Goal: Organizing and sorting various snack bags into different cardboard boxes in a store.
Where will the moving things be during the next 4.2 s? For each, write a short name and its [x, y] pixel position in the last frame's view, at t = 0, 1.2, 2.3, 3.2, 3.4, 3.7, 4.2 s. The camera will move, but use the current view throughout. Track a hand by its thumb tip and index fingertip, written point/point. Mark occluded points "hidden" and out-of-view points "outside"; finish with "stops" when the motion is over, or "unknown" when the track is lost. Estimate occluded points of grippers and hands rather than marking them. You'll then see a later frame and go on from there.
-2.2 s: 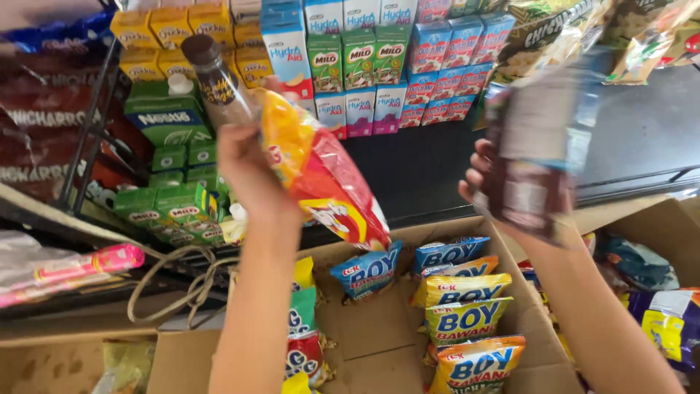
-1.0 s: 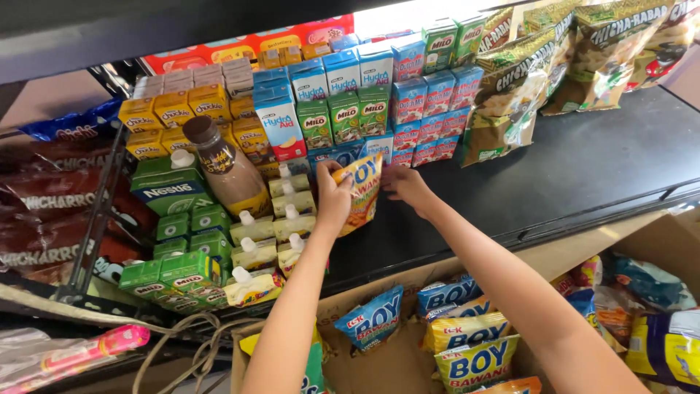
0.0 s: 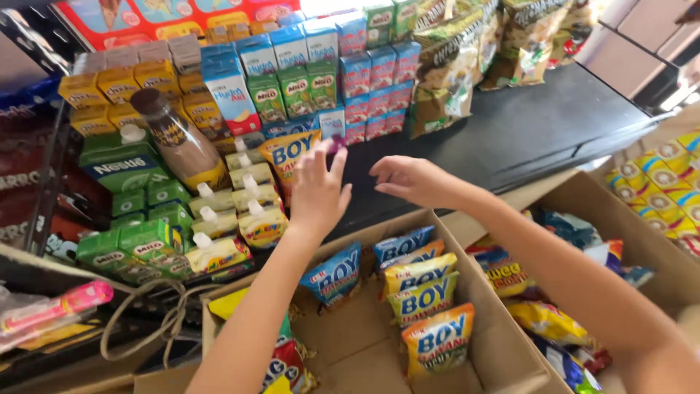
orange and red Boy Bawang Cornick bag: [291, 160] [291, 160] [364, 140] [355, 133] stops
blue Boy Bawang adobo bag: [334, 276] [334, 276] [334, 276] [334, 276] [348, 272] [345, 277] [287, 295]
blue Boy Bawang adobo bag: [404, 245] [404, 245] [404, 245] [395, 249] [392, 253] [391, 244] [466, 169]
left hand: [346, 189]/[343, 152] [332, 293]/[339, 271] [360, 130]/[360, 113] [358, 230]/[345, 209] [342, 297]/[328, 243] [339, 290]/[325, 264] [256, 264]/[268, 252]
right hand: [380, 190]/[376, 177] [422, 245]/[411, 230] [413, 233]/[410, 226] [417, 250]/[406, 233] [412, 250]/[405, 237] [406, 243]/[408, 230] [470, 154]/[435, 148]

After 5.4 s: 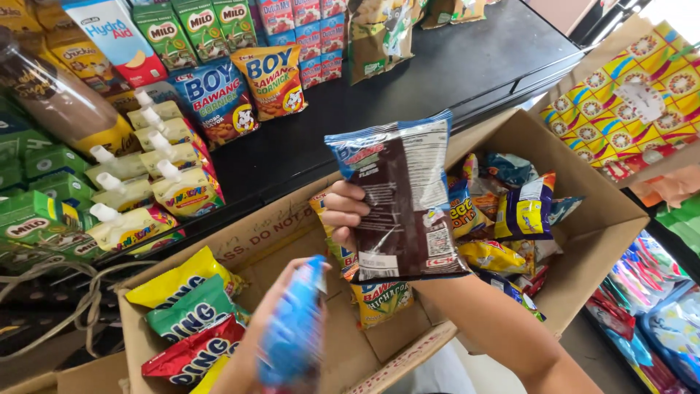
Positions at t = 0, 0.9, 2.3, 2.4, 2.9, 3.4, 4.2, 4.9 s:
blue Boy Bawang adobo bag: [293, 328] [389, 359] [344, 338] [270, 313] [108, 272] [188, 250] [191, 247] [192, 246]
blue Boy Bawang adobo bag: [398, 199] [397, 199] [405, 190] [405, 196] [285, 368] outside outside outside
left hand: [297, 312]/[327, 268] [385, 340]/[394, 283] [319, 288]/[317, 239] [255, 249]/[287, 205] [113, 217]/[171, 150] [195, 207]/[239, 145] [193, 213]/[240, 151] [188, 211]/[243, 153]
right hand: [362, 185]/[363, 200] [368, 188]/[374, 198] [382, 170]/[379, 184] [381, 172]/[373, 184] [329, 261]/[317, 207] [282, 348]/[250, 309] [275, 355]/[243, 309] [273, 352]/[239, 307]

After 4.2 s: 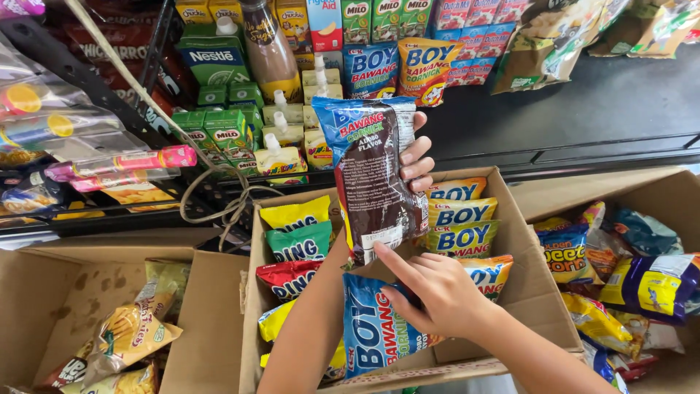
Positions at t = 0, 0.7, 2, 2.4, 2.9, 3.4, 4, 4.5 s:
blue Boy Bawang adobo bag: [374, 177] [372, 177] [315, 129] [400, 114] [400, 108] [385, 109] [380, 117] [380, 117]
blue Boy Bawang adobo bag: [383, 324] [382, 323] [405, 83] [385, 78] stops
olive green Boy Bawang Cornick bag: [460, 240] [460, 240] [460, 240] [460, 240] [460, 240] [460, 240] [460, 240] [478, 262]
left hand: [371, 156]/[423, 119] [368, 153]/[423, 122] [255, 109]/[265, 92] [366, 94]/[360, 86] [383, 106]/[370, 81] [381, 127]/[393, 86] [439, 180]/[443, 160] [444, 243]/[446, 219]
right hand: [387, 292]/[382, 243] [386, 290]/[380, 240] [421, 81]/[415, 77] [414, 94]/[408, 91] [406, 143]/[413, 121] [390, 144]/[405, 129] [486, 164]/[484, 151] [499, 288]/[486, 251]

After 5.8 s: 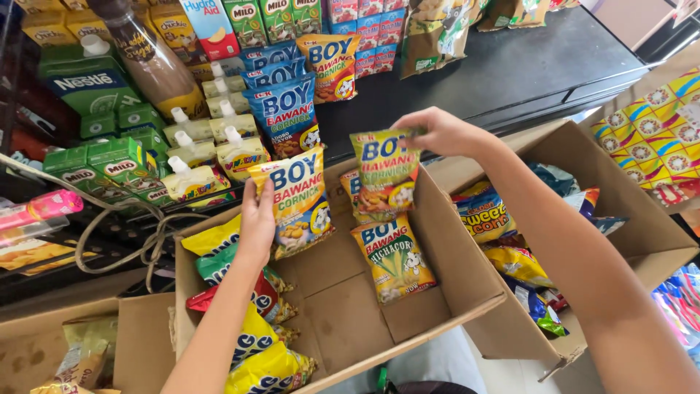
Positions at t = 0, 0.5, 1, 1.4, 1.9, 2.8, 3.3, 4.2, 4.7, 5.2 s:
yellow Boy Bawang garlic bag: [293, 202] [271, 204] [249, 205] [277, 212] [310, 209] [334, 241] [323, 231] [245, 213] [255, 218] [253, 222]
olive green Boy Bawang Cornick bag: [386, 172] [422, 201] [327, 212] stops
orange Boy Bawang Chichacorn bag: [361, 195] [361, 195] [361, 195] [361, 195] [410, 193] [399, 202] [429, 170] [410, 193] [393, 194] [387, 200]
left hand: [266, 183]/[261, 173] [238, 185]/[244, 177] [211, 192]/[211, 183] [240, 195]/[252, 190] [273, 184]/[285, 180] [328, 236]/[320, 225] [322, 230]/[313, 215] [245, 218]/[228, 198] [256, 223]/[240, 200] [256, 226]/[241, 205]
right hand: [402, 147]/[391, 137] [443, 174]/[434, 163] [347, 182]/[344, 173] [411, 212]/[407, 181] [420, 182]/[412, 170] [406, 182]/[400, 177] [441, 151]/[439, 151] [419, 176]/[412, 168] [403, 183]/[398, 174] [372, 200]/[370, 183]

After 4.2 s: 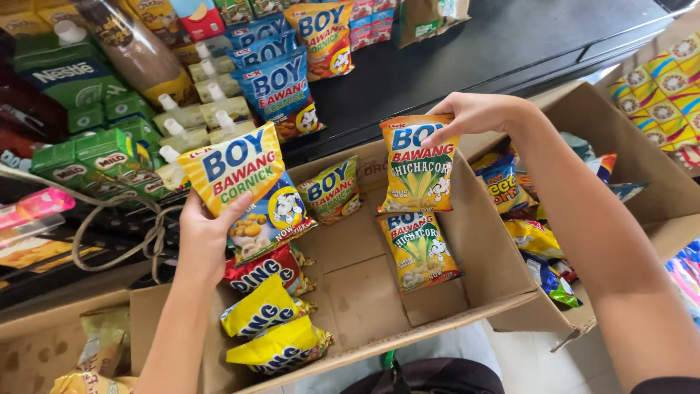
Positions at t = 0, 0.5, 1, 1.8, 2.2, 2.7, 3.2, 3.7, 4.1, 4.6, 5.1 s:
yellow Boy Bawang garlic bag: [247, 192] [261, 195] [262, 199] [266, 196] [259, 193] [260, 193] [265, 193] [265, 193] [260, 187] [249, 183] [285, 191]
olive green Boy Bawang Cornick bag: [330, 192] [330, 192] [330, 192] [330, 192] [336, 186] [395, 25] [398, 28] [395, 25] outside [333, 176] [343, 182]
orange Boy Bawang Chichacorn bag: [419, 163] [399, 166] [394, 172] stops
left hand: [249, 197]/[230, 177] [260, 202]/[242, 179] [260, 206]/[244, 185] [262, 203]/[246, 183] [256, 199]/[239, 178] [255, 199]/[243, 181] [259, 200]/[246, 184] [259, 200]/[247, 184] [255, 198]/[241, 179] [241, 193]/[225, 175] [280, 199]/[266, 181]
right hand: [428, 146]/[420, 139] [411, 155]/[406, 145] [379, 174]/[377, 157] [342, 202]/[326, 163] [356, 178]/[344, 159] [406, 2]/outside [409, 11]/outside [409, 8]/outside outside [346, 170]/[338, 158] [415, 199]/[440, 191]

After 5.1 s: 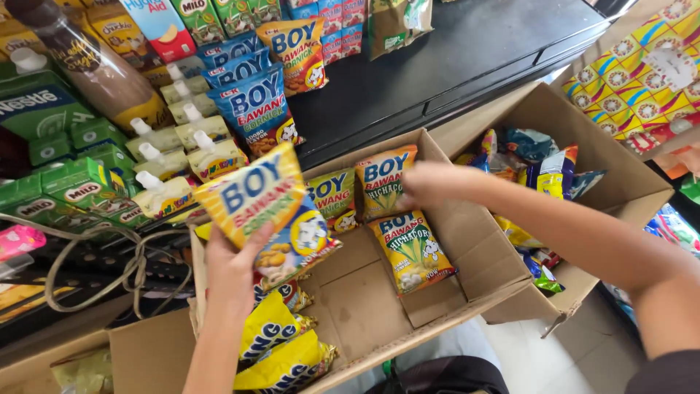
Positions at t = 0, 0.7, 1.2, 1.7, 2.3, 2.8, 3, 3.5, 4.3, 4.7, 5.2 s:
yellow Boy Bawang garlic bag: [268, 217] [300, 221] [317, 228] [240, 235] [183, 237] [207, 240] [195, 240] [194, 215] [265, 211] [282, 222] [276, 227]
olive green Boy Bawang Cornick bag: [332, 201] [332, 201] [332, 201] [332, 201] [332, 201] [332, 201] [308, 246] [369, 131] [414, 138] [390, 160] [416, 152]
orange Boy Bawang Chichacorn bag: [411, 252] [405, 251] [401, 195] [443, 168] [406, 245] [411, 256] stops
left hand: [264, 226]/[247, 209] [292, 230]/[272, 210] [328, 252]/[279, 211] [268, 268]/[229, 223] [218, 269]/[160, 234] [227, 267]/[195, 236] [212, 258]/[184, 231] [209, 233]/[193, 209] [291, 206]/[305, 211] [314, 217]/[317, 230] [307, 219]/[317, 230]
right hand: [398, 209]/[421, 198] [410, 256]/[398, 237] [410, 204]/[398, 185] [448, 176]/[437, 164] [404, 241]/[399, 205] [325, 218]/[322, 184] [322, 230]/[326, 192] [380, 146]/[366, 138] [397, 155]/[371, 177] [376, 189]/[362, 209] [401, 172]/[368, 192]

